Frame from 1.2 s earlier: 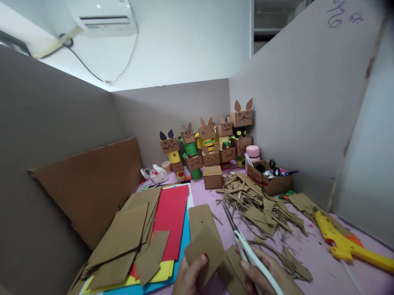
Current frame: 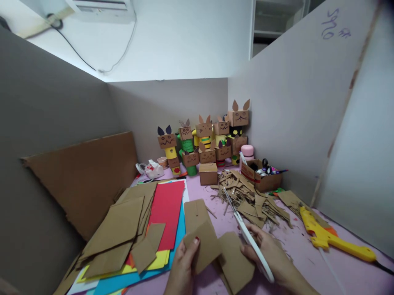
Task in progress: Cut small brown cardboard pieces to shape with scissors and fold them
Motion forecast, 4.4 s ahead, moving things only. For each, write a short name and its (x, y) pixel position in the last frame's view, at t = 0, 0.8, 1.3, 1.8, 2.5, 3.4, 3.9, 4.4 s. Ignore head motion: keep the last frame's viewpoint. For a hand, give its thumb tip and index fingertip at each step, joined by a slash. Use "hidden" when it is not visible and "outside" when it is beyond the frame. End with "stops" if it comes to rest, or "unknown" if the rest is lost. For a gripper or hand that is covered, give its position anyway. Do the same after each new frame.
white-handled scissors: (241, 222) (236, 230) (235, 223) (237, 223) (239, 220) (240, 218) (232, 227) (243, 223)
small brown cardboard square: (203, 247) (218, 257) (221, 261) (222, 259) (222, 257) (222, 261) (208, 251) (220, 266)
left hand: (199, 237)/(198, 229) (215, 253)/(212, 245) (219, 260)/(211, 236) (211, 245)/(217, 254) (216, 253)/(216, 250) (217, 251)/(220, 245) (201, 240)/(202, 242) (213, 252)/(216, 245)
right hand: (241, 249)/(237, 228) (232, 253)/(231, 229) (234, 249)/(231, 235) (235, 250)/(231, 231) (234, 246)/(233, 228) (234, 247)/(234, 225) (246, 249)/(234, 229) (242, 243)/(239, 219)

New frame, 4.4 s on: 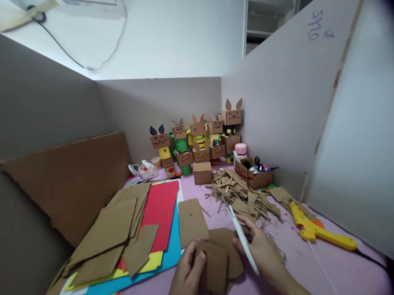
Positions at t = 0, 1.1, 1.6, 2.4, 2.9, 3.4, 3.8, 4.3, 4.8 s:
white-handled scissors: (236, 221) (252, 207) (236, 220) (228, 238) (229, 231) (224, 242) (225, 232) (223, 229) (223, 233)
small brown cardboard square: (212, 265) (236, 237) (232, 264) (213, 268) (204, 271) (207, 286) (210, 277) (205, 257) (209, 267)
rounded brown cardboard piece: (229, 249) (216, 259) (225, 245) (225, 255) (221, 265) outside outside (217, 264) (220, 274)
left hand: (205, 252)/(209, 244) (215, 286)/(204, 246) (214, 262)/(210, 269) (203, 255)/(194, 239) (198, 268)/(197, 243) (197, 281)/(193, 259) (201, 280)/(192, 253) (196, 250)/(188, 232) (210, 264)/(192, 237)
right hand: (235, 241)/(232, 217) (240, 220)/(247, 207) (232, 245)/(230, 218) (222, 267)/(220, 231) (223, 257)/(222, 229) (221, 277)/(216, 240) (222, 269)/(218, 236) (220, 266)/(218, 232) (225, 268)/(218, 234)

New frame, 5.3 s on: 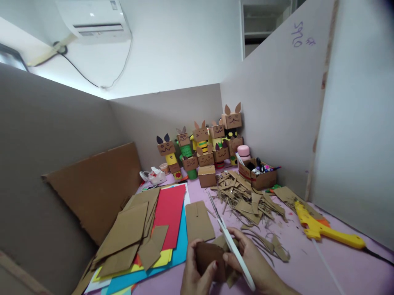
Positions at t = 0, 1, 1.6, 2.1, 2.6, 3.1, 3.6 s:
white-handled scissors: (226, 232) (216, 251) (218, 251) (219, 253) (219, 254) (218, 258) (220, 249)
small brown cardboard square: (211, 260) (193, 257) (193, 257) (195, 259) (195, 260) (197, 266) (193, 259)
rounded brown cardboard piece: (212, 257) (194, 255) (194, 255) (196, 256) (197, 258) (199, 263) (198, 254)
left hand: (213, 259)/(200, 241) (198, 254)/(196, 239) (198, 255)/(197, 243) (201, 257)/(199, 245) (200, 261)/(198, 247) (203, 267)/(202, 256) (198, 257)/(195, 249)
right hand: (226, 262)/(220, 232) (233, 281)/(217, 247) (235, 283)/(218, 250) (236, 285)/(220, 255) (233, 281)/(226, 272) (233, 286)/(227, 274) (231, 276)/(223, 268)

